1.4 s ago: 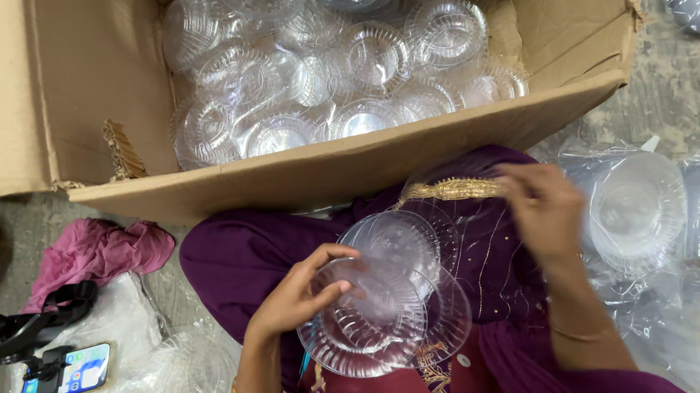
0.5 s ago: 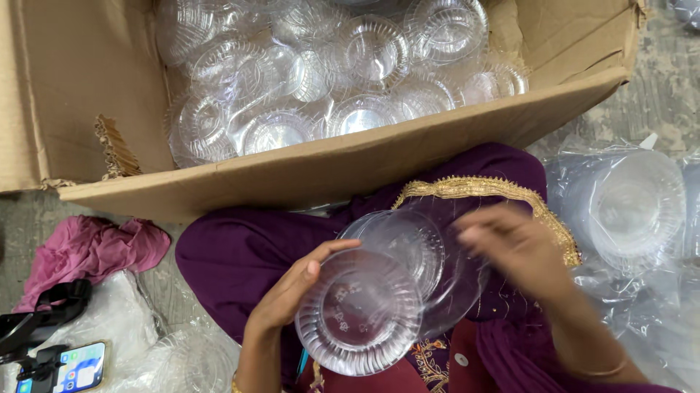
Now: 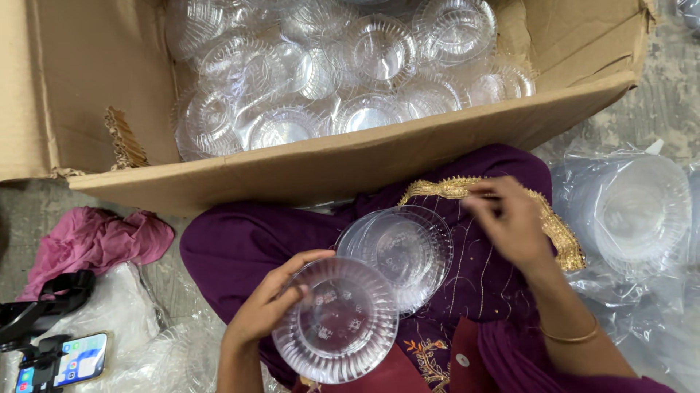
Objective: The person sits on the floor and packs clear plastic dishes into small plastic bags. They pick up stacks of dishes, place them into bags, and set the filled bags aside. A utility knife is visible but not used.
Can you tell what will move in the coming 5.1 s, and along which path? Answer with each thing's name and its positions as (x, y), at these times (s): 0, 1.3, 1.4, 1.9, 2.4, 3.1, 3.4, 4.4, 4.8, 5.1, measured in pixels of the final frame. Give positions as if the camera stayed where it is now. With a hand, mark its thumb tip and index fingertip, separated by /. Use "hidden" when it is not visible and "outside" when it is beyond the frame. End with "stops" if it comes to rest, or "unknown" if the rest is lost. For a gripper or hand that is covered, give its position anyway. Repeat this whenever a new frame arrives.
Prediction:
stack of clear plastic plates: (336, 319) (344, 314) (340, 317) (344, 317) (339, 320) (339, 319) (333, 323) (291, 370) (299, 358) (299, 358)
clear ribbed plastic plate: hidden (402, 260) (419, 243) hidden hidden hidden hidden hidden hidden hidden
clear ribbed plastic plate: hidden hidden hidden hidden hidden (388, 258) (445, 194) hidden hidden hidden
clear ribbed plastic plate: hidden hidden hidden hidden hidden hidden hidden (408, 240) (314, 243) (269, 286)
left hand: (310, 291)/(334, 253) (324, 289)/(351, 255) (323, 289)/(347, 257) (320, 287)/(343, 247) (305, 275)/(333, 244) (311, 290)/(332, 246) (293, 301)/(324, 257) (255, 354)/(275, 301) (240, 359)/(231, 264) (238, 301)/(249, 282)
right hand: (456, 206)/(460, 193) (419, 230)/(425, 211) (446, 214)/(447, 202) (423, 229)/(423, 207) (425, 244)/(420, 229) (422, 229)/(423, 211) (480, 189)/(479, 183) (434, 190)/(433, 184) (370, 223)/(373, 220) (313, 257)/(309, 248)

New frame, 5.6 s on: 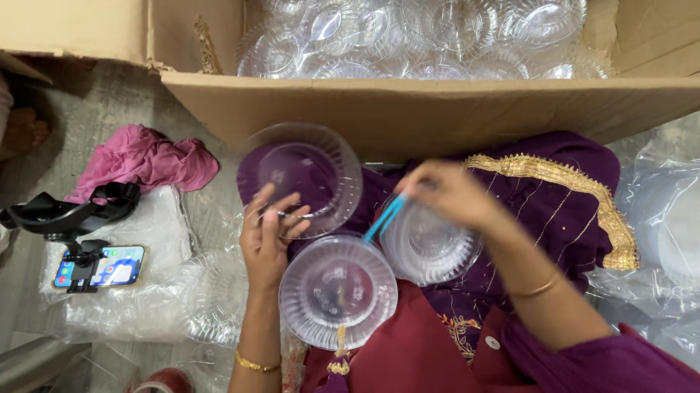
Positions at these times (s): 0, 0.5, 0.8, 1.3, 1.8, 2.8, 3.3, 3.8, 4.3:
stack of clear plastic plates: (337, 291) (337, 291) (337, 291) (337, 291) (337, 291) (337, 291) (337, 291) (340, 304) (357, 314)
clear ribbed plastic plate: (300, 180) (298, 182) (410, 338) outside outside outside (346, 323) hidden hidden
clear ribbed plastic plate: hidden hidden hidden hidden hidden hidden (462, 280) (443, 254) (503, 238)
blue utility knife: (384, 219) (486, 353) (554, 307) (565, 379) (545, 369) outside (596, 309) (487, 195) (564, 186)
left hand: (270, 213)/(267, 189) (259, 217)/(230, 170) (345, 319)/(357, 250) (419, 342)/(449, 311) (427, 345)/(466, 314) (405, 363)/(432, 326) (278, 334)/(281, 289) (321, 288)/(308, 241) (339, 275)/(340, 235)
right hand: (412, 189)/(414, 189) (516, 316)/(488, 291) (578, 263)/(548, 256) outside/(553, 375) outside/(523, 362) outside/(509, 387) (554, 316)/(574, 303) (472, 202)/(489, 188) (533, 189)/(546, 187)

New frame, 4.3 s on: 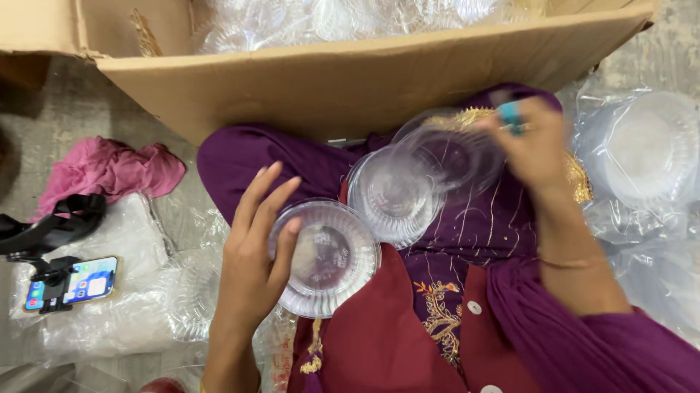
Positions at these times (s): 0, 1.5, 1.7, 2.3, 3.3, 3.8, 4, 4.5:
clear ribbed plastic plate: (448, 153) (441, 332) (429, 333) hidden hidden hidden hidden hidden
clear ribbed plastic plate: hidden hidden hidden (413, 230) (458, 214) (464, 205) (466, 140) hidden
blue utility knife: (509, 115) (535, 296) (541, 330) (553, 218) stops
left hand: (301, 217)/(297, 177) (419, 260)/(450, 243) (386, 263)/(410, 238) (296, 240)/(285, 198) (272, 231)/(283, 202) (280, 224)/(288, 194) (268, 225)/(293, 197) (284, 247)/(293, 202)
right hand: (484, 126)/(495, 122) (536, 359)/(511, 298) (525, 350)/(510, 316) (421, 265)/(423, 205) (435, 186)/(442, 158) (486, 169)/(490, 157) (515, 137)/(518, 128) (411, 170)/(416, 153)

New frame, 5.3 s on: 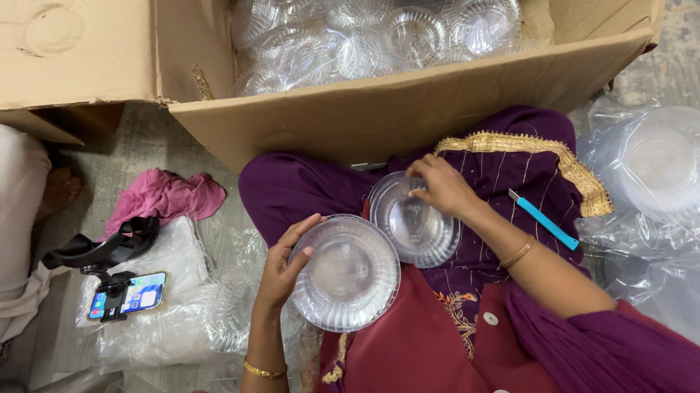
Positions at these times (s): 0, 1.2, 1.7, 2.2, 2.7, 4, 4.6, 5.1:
clear ribbed plastic plate: (415, 218) (455, 173) (344, 271) hidden hidden hidden hidden hidden
clear ribbed plastic plate: hidden hidden hidden hidden (414, 214) (514, 106) hidden hidden
clear ribbed plastic plate: hidden hidden hidden hidden hidden hidden (415, 200) (378, 199)
left hand: (312, 251)/(317, 217) (295, 246)/(318, 220) (302, 253)/(313, 215) (301, 252)/(312, 219) (301, 258)/(311, 213) (282, 247)/(312, 213) (303, 251)/(311, 228) (276, 244)/(303, 203)
right hand: (412, 194)/(414, 173) (477, 150)/(480, 143) (377, 228)/(381, 221) (469, 141)/(471, 135) (407, 189)/(407, 167) (525, 127)/(535, 125) (445, 154)/(447, 147) (442, 182)/(439, 174)

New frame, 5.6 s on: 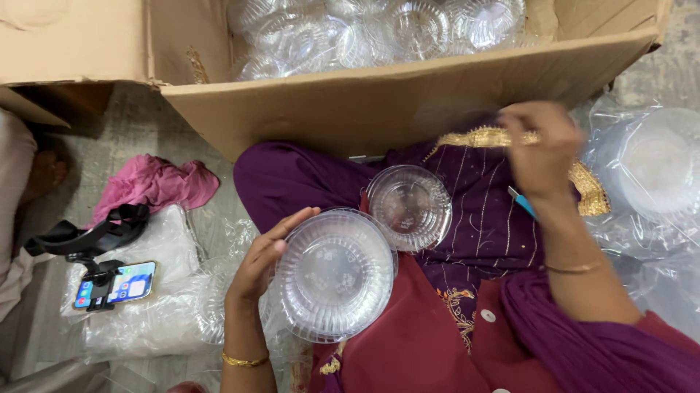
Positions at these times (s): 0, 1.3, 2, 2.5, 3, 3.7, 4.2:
stack of clear plastic plates: (335, 275) (335, 275) (336, 275) (338, 278) (343, 271) (357, 272) (542, 264)
left hand: (283, 244)/(309, 210) (273, 248)/(303, 199) (275, 236)/(309, 207) (290, 232)/(310, 203) (311, 239)/(321, 211) (332, 273)/(304, 234) (494, 265)/(521, 212)
right hand: (505, 118)/(506, 115) (392, 222)/(388, 213) (511, 121)/(518, 113) (394, 192)/(392, 187) (415, 203)/(407, 200) (390, 261)/(384, 207) (549, 293)/(609, 230)

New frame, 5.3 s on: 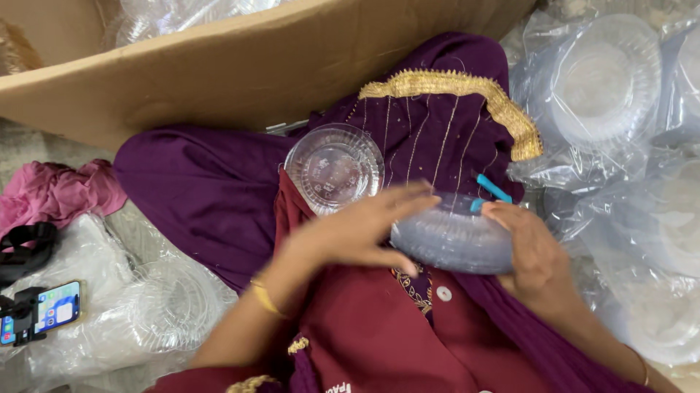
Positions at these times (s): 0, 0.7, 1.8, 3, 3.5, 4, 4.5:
stack of clear plastic plates: (454, 235) (456, 210) (457, 209) (450, 228) stops
clear plastic bag: hidden hidden (253, 116) (324, 165) (367, 166) (473, 107) (412, 135)
small white label: hidden hidden (208, 117) (332, 199) (357, 184) (16, 124) (2, 127)
left hand: (405, 245)/(419, 194) (288, 129)/(286, 129) (191, 101)/(206, 104) (431, 271)/(439, 228) (343, 186)/(334, 181) (28, 108)/(3, 110) (136, 160)/(171, 128)
right hand: (493, 256)/(492, 206) (482, 212)/(492, 170) (482, 177)/(514, 115) (436, 160)/(392, 143) (471, 143)/(443, 147) (589, 105)/(556, 102) (491, 115)/(458, 120)

